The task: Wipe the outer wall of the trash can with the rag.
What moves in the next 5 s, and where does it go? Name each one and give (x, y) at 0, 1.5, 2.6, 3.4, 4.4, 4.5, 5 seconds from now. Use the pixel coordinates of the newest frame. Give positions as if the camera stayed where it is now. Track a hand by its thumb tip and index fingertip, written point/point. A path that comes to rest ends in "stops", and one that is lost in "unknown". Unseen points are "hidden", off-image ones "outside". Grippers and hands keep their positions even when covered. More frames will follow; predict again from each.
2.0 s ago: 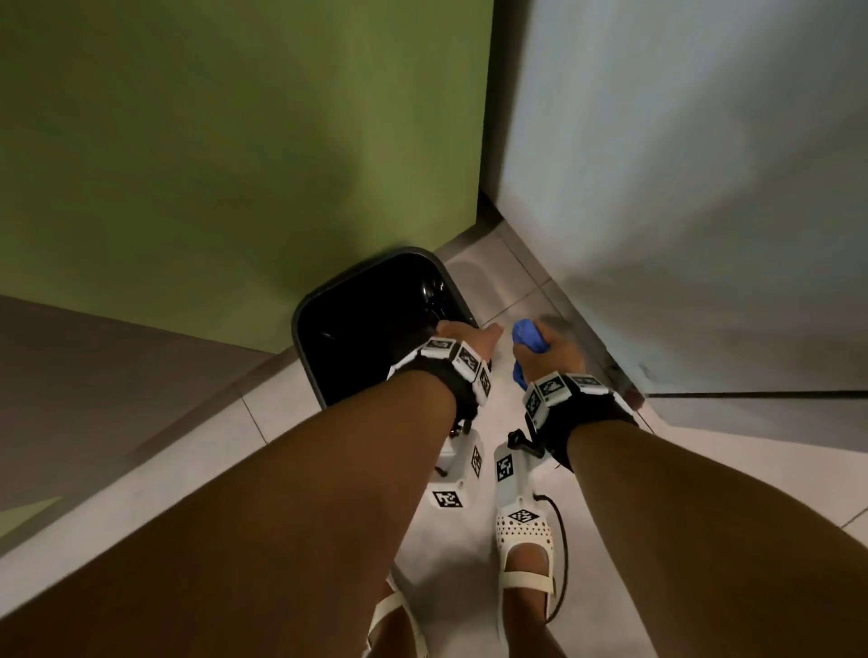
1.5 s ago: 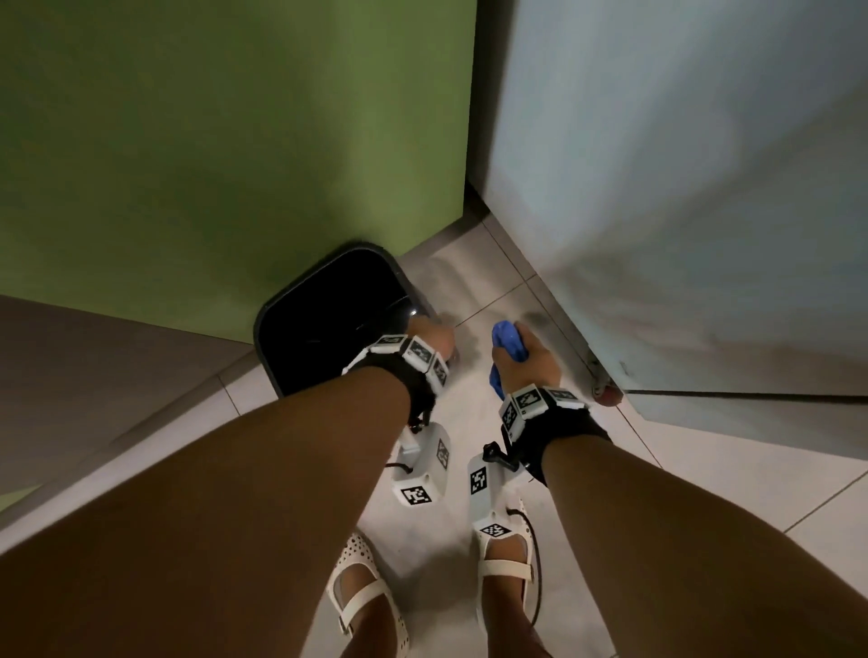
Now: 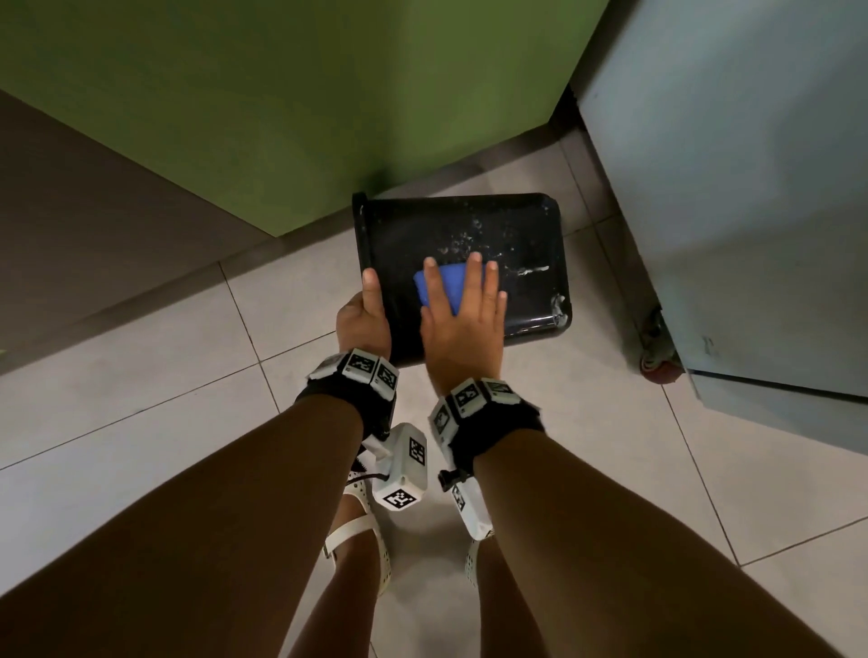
black plastic trash can: (468, 271) (472, 270) (467, 266) (472, 264) (452, 279) (462, 277) (469, 272)
blue rag: (445, 286) (425, 265) (414, 282) (404, 233) (472, 224) (522, 214) (391, 225)
left hand: (370, 265)/(396, 304) (362, 265)/(398, 298) (357, 267)/(400, 299) (362, 268)/(396, 298) (346, 208)/(376, 246) (347, 207)/(376, 247) (339, 208)/(377, 241)
right hand: (425, 307)/(434, 264) (395, 286)/(402, 245) (379, 320)/(391, 264) (380, 253)/(385, 207) (452, 234)/(470, 196) (504, 225)/(527, 187) (370, 243)/(369, 200)

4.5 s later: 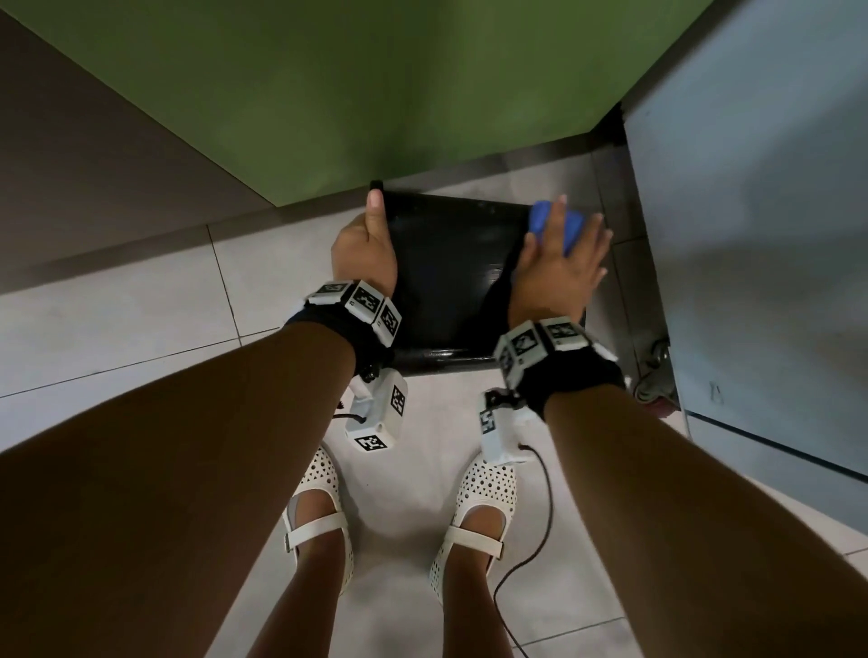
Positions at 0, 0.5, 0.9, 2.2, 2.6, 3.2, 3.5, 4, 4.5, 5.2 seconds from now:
black plastic trash can: (477, 279) (484, 275) (492, 280) (474, 296) (494, 289) (496, 292) (468, 297) (473, 288) (478, 284) (484, 289)
blue rag: (555, 224) (415, 214) (409, 207) (581, 307) (442, 287) (427, 271) (505, 254) (478, 293) (478, 305) (424, 306)
left hand: (370, 186)/(393, 235) (361, 186)/(396, 228) (358, 194)/(387, 228) (399, 162)/(422, 230) (370, 199)/(390, 239) (370, 231)/(393, 275) (371, 225)/(384, 272) (366, 210)/(374, 238) (367, 208)/(359, 177) (372, 214)/(371, 198)
right hand: (534, 233)/(565, 196) (390, 230)/(394, 182) (394, 219)/(395, 172) (554, 313)/(579, 283) (409, 311)/(427, 261) (397, 284)/(420, 233) (504, 253)/(519, 223) (441, 308)/(458, 265) (466, 340)/(458, 285) (413, 355)/(396, 304)

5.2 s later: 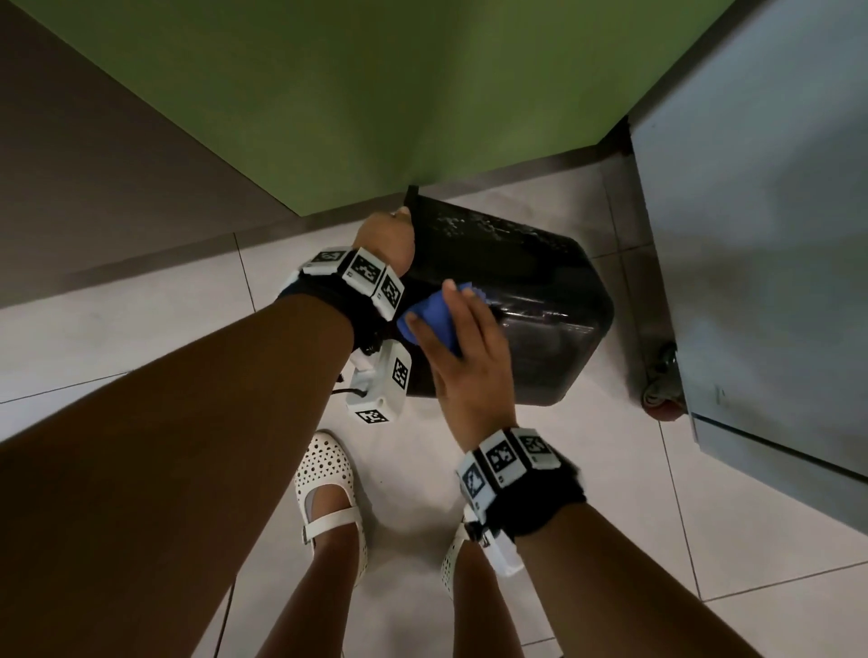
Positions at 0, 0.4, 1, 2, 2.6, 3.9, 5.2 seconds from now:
blue rag: (439, 315) (615, 283) (526, 286) (444, 314) (445, 300) (591, 276) (566, 269)
left hand: (392, 228)/(391, 213) (391, 235)/(392, 211) (396, 272)/(413, 305) (390, 270)/(413, 281) (387, 269)/(417, 284) (400, 262)/(423, 290) (391, 268)/(415, 293)
right hand: (429, 360)/(414, 312) (627, 308)/(627, 277) (525, 288)/(538, 252) (417, 349)/(418, 304) (402, 336)/(414, 285) (578, 291)/(590, 248) (558, 302)/(567, 239)

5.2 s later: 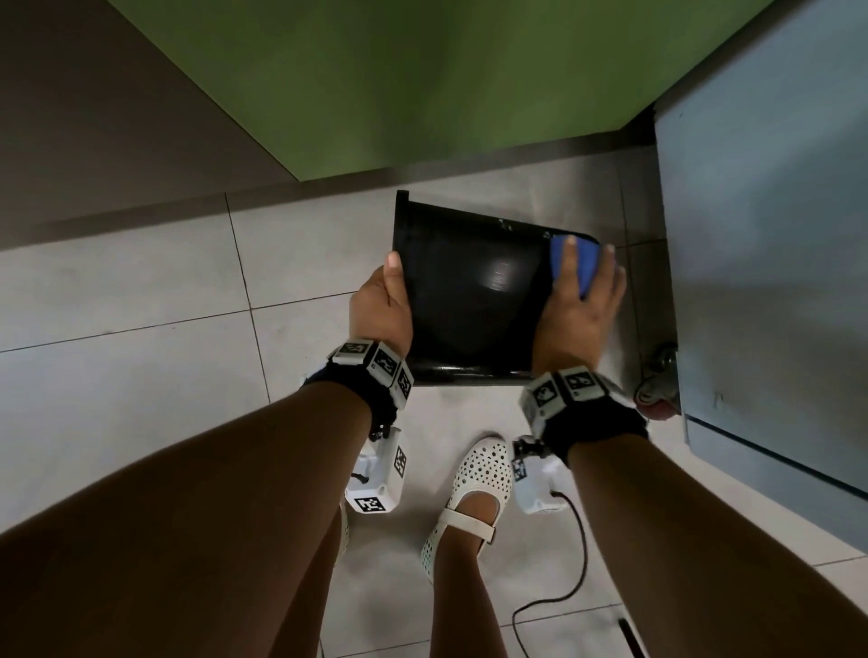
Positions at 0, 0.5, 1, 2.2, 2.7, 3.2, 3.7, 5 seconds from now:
black plastic trash can: (494, 293) (495, 303) (509, 271) (511, 282) (510, 284) stops
blue rag: (574, 265) (605, 278) (566, 258) (652, 297) (446, 301) (440, 310) (589, 314) (459, 280)
left hand: (390, 249)/(413, 277) (392, 154)/(396, 193) (431, 181)/(436, 217) (414, 210)/(420, 249) (402, 277)/(432, 289) (398, 229)/(433, 264) (404, 240)/(434, 272) (400, 234)/(434, 273)
right hand: (562, 298)/(578, 232) (580, 301)/(617, 248) (554, 283)/(570, 225) (649, 320)/(668, 283) (439, 327)/(442, 284) (401, 346)/(428, 296) (555, 320)/(590, 286) (412, 325)/(445, 263)

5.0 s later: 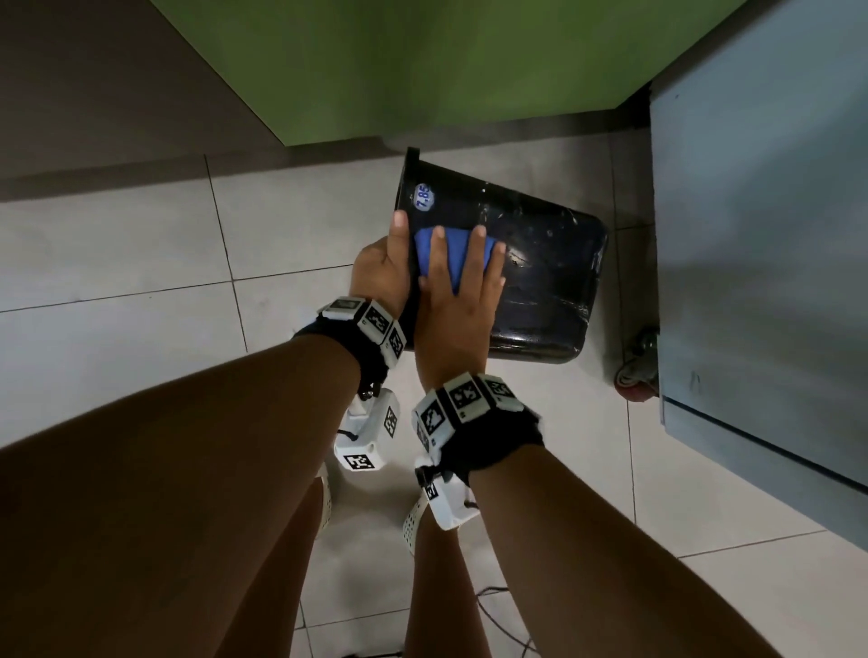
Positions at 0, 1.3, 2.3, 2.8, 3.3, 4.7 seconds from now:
black plastic trash can: (505, 265) (505, 262) (495, 255) (504, 268) (508, 233) (512, 237)
blue rag: (454, 254) (571, 382) (594, 223) (599, 230) (567, 245) (628, 233)
left hand: (397, 203)/(429, 245) (398, 207)/(414, 252) (401, 206)/(417, 240) (424, 139)/(405, 149) (415, 160)/(446, 202) (417, 198)/(442, 222)
right hand: (405, 299)/(441, 236) (580, 388)/(604, 364) (567, 225)/(604, 198) (578, 234)/(607, 202) (556, 254)/(590, 212) (626, 241)/(662, 200)

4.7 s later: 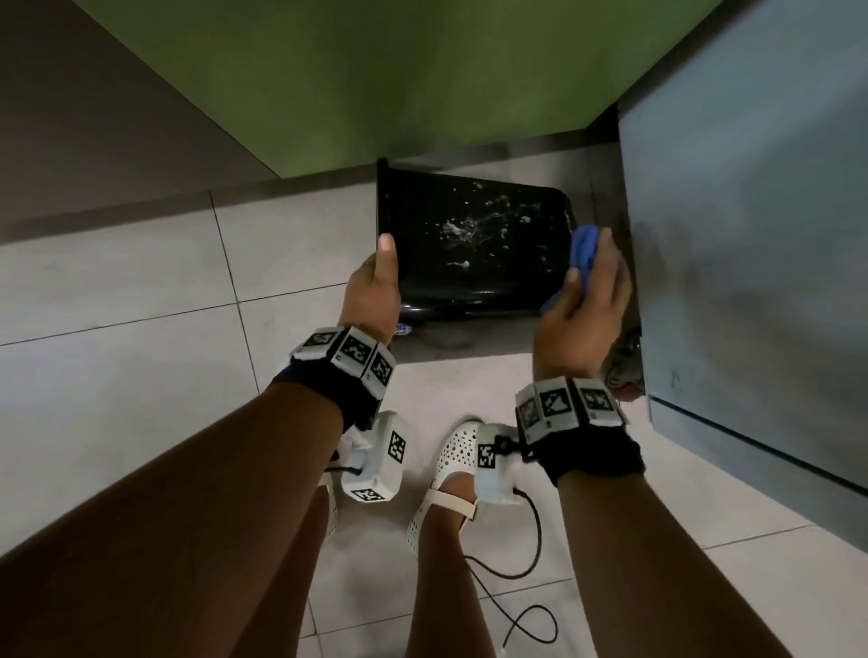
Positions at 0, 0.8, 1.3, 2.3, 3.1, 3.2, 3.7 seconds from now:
black plastic trash can: (477, 265) (469, 283) (464, 283) (461, 288) (455, 282) stops
blue rag: (582, 258) (430, 322) (538, 320) (410, 278) (515, 274) (459, 279) (535, 233)
left hand: (386, 235)/(414, 253) (372, 232)/(392, 261) (363, 235)/(388, 271) (353, 239)/(389, 273) (349, 238)/(377, 264) stops
right hand: (579, 265)/(610, 227) (402, 343)/(406, 300) (515, 333)/(543, 300) (363, 316)/(387, 259) (493, 293)/(511, 249) (436, 310)/(442, 259) (507, 246)/(530, 208)

